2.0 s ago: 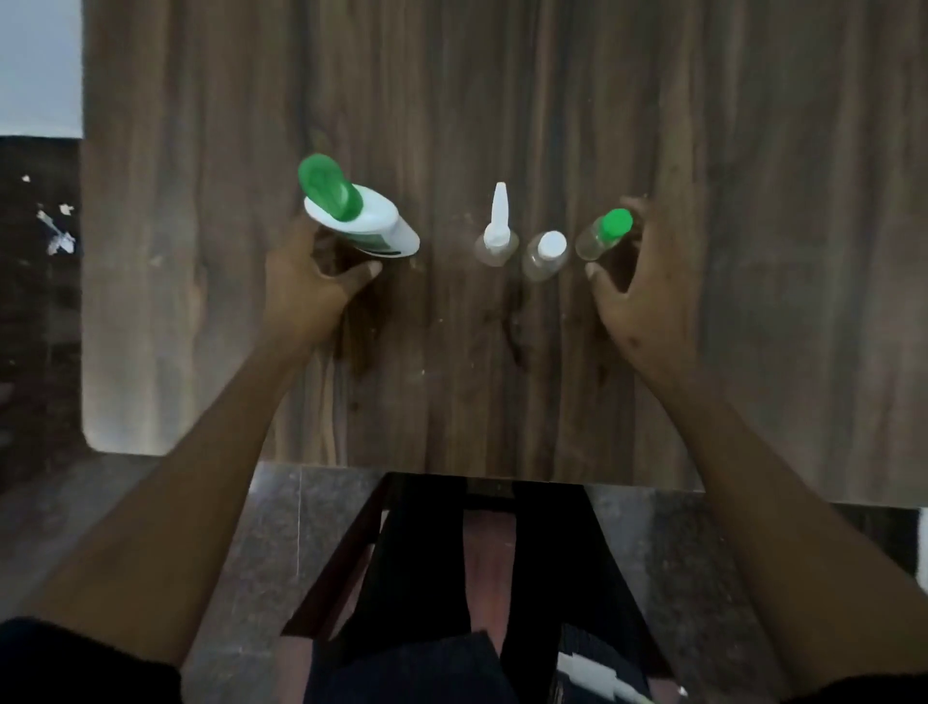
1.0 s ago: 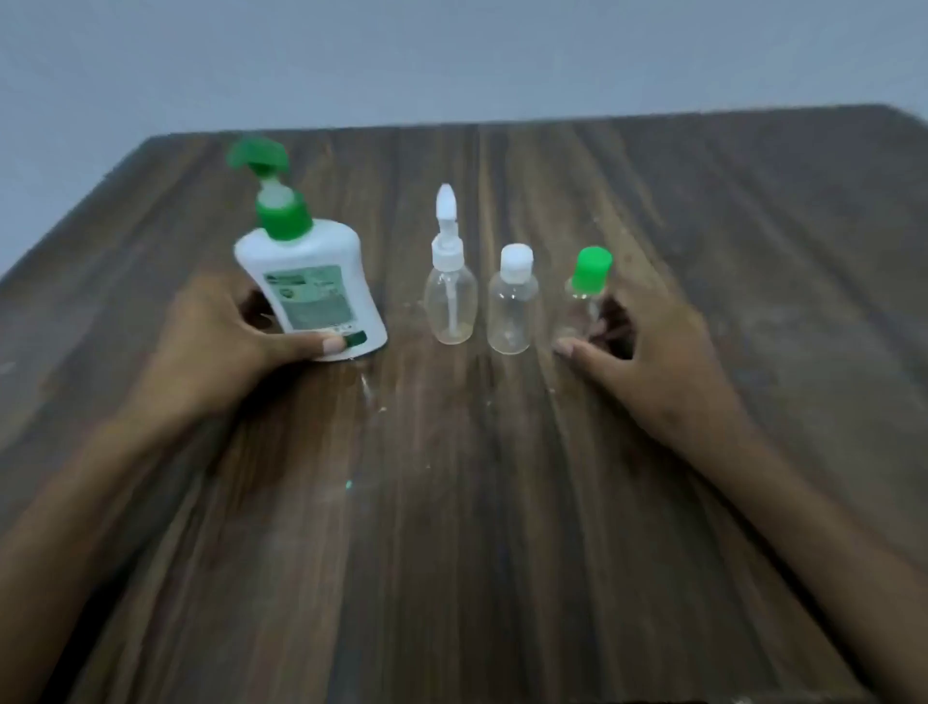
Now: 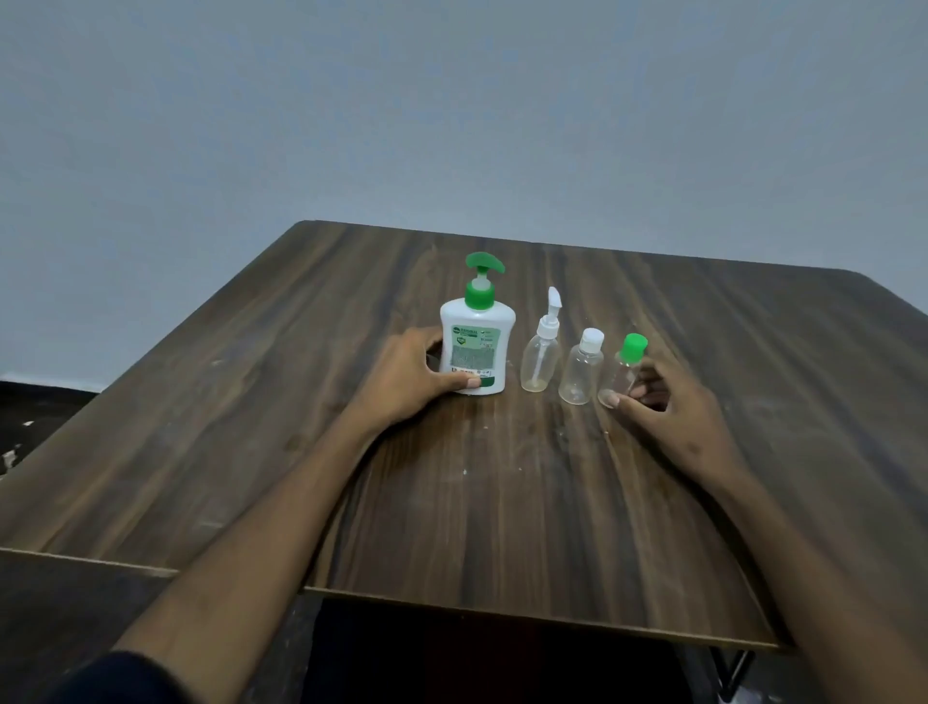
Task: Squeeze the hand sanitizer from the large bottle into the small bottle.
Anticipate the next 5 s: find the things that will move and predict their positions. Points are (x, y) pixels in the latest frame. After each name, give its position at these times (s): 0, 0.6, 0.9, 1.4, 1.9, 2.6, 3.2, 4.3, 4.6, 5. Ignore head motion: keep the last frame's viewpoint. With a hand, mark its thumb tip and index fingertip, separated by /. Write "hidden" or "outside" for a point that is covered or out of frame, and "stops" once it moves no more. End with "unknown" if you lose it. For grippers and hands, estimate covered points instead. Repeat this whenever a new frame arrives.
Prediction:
small clear plastic bottle: (619, 382) (621, 410) (516, 458) (485, 469) (496, 462) (484, 437) (402, 303) (430, 315) (416, 316) (427, 311)
green screw cap: (634, 347) (636, 376) (521, 420) (520, 440) (507, 425) (661, 351) (634, 419) (615, 396) stops
left hand: (476, 381)/(472, 348) (459, 350)/(430, 302) (546, 455)/(533, 412) (512, 472)/(509, 434) (524, 467)/(522, 431) (515, 448)/(522, 416) (417, 290)/(414, 282) (466, 330)/(446, 298) (451, 323)/(432, 286) (445, 318)/(435, 295)
right hand: (606, 398)/(617, 366) (606, 428)/(622, 407) (525, 487)/(519, 440) (485, 436)/(542, 452) (535, 445)/(513, 466) (647, 376)/(617, 337) (637, 419)/(648, 405) (466, 289)/(478, 271) (461, 256)/(469, 257) (455, 205)/(449, 238)

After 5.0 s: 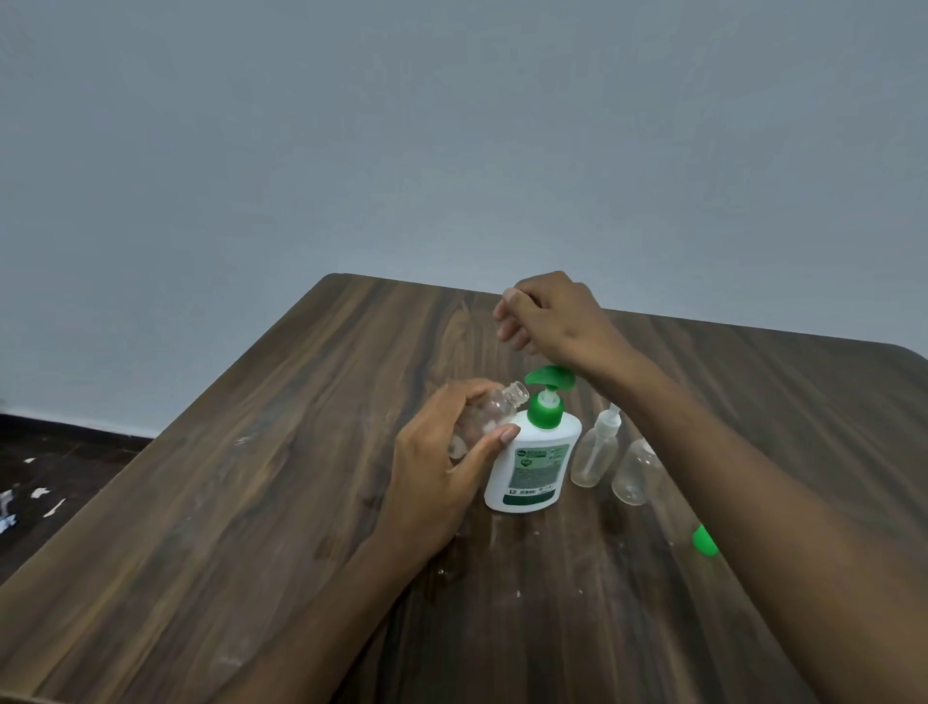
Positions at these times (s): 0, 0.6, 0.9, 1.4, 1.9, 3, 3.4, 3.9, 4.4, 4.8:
small clear plastic bottle: (486, 415) (491, 410) (489, 400) (487, 404) (480, 403) stops
left hand: (506, 424)/(493, 394) (503, 413)/(501, 380) (483, 406)/(495, 385) (491, 414)/(486, 384) (492, 417)/(484, 383) (472, 419)/(481, 381) stops
right hand: (513, 292)/(503, 325) (517, 319)/(517, 348) (524, 305)/(526, 337) (529, 307)/(533, 337) (528, 307)/(540, 339) (526, 310)/(536, 341) (526, 315)/(534, 345) (526, 312)/(535, 340) (526, 318)/(536, 346) (527, 310)/(537, 337)

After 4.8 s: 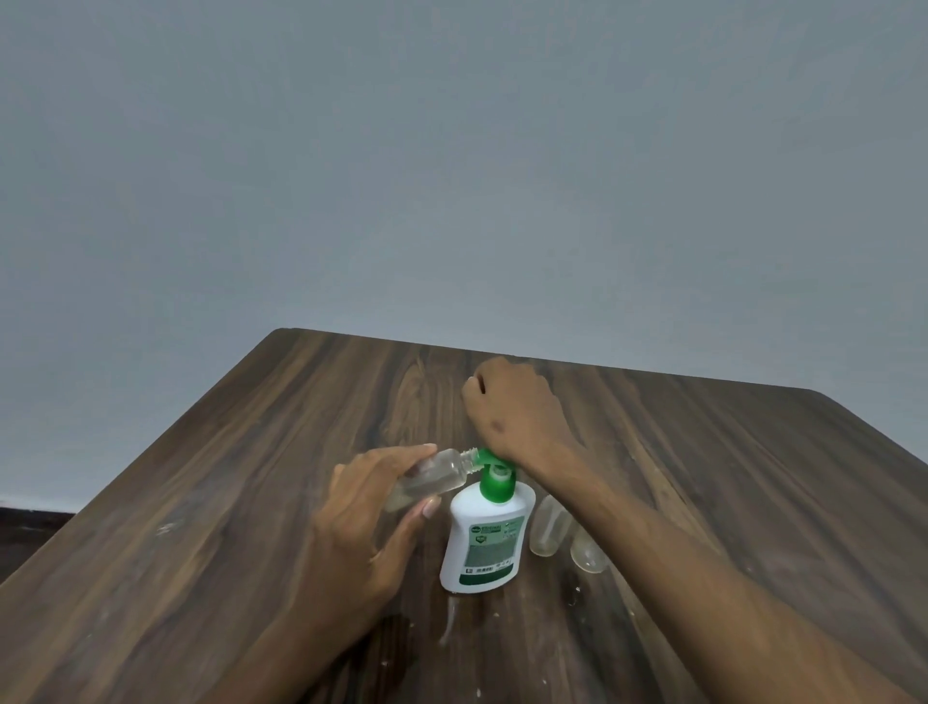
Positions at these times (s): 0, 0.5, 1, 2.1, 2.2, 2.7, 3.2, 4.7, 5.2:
right hand: (480, 378)/(491, 405) (478, 379)/(490, 412) (477, 387)/(488, 413) (477, 385)/(483, 414) (474, 390)/(477, 418) (475, 386)/(484, 413) (477, 383)/(488, 408) stops

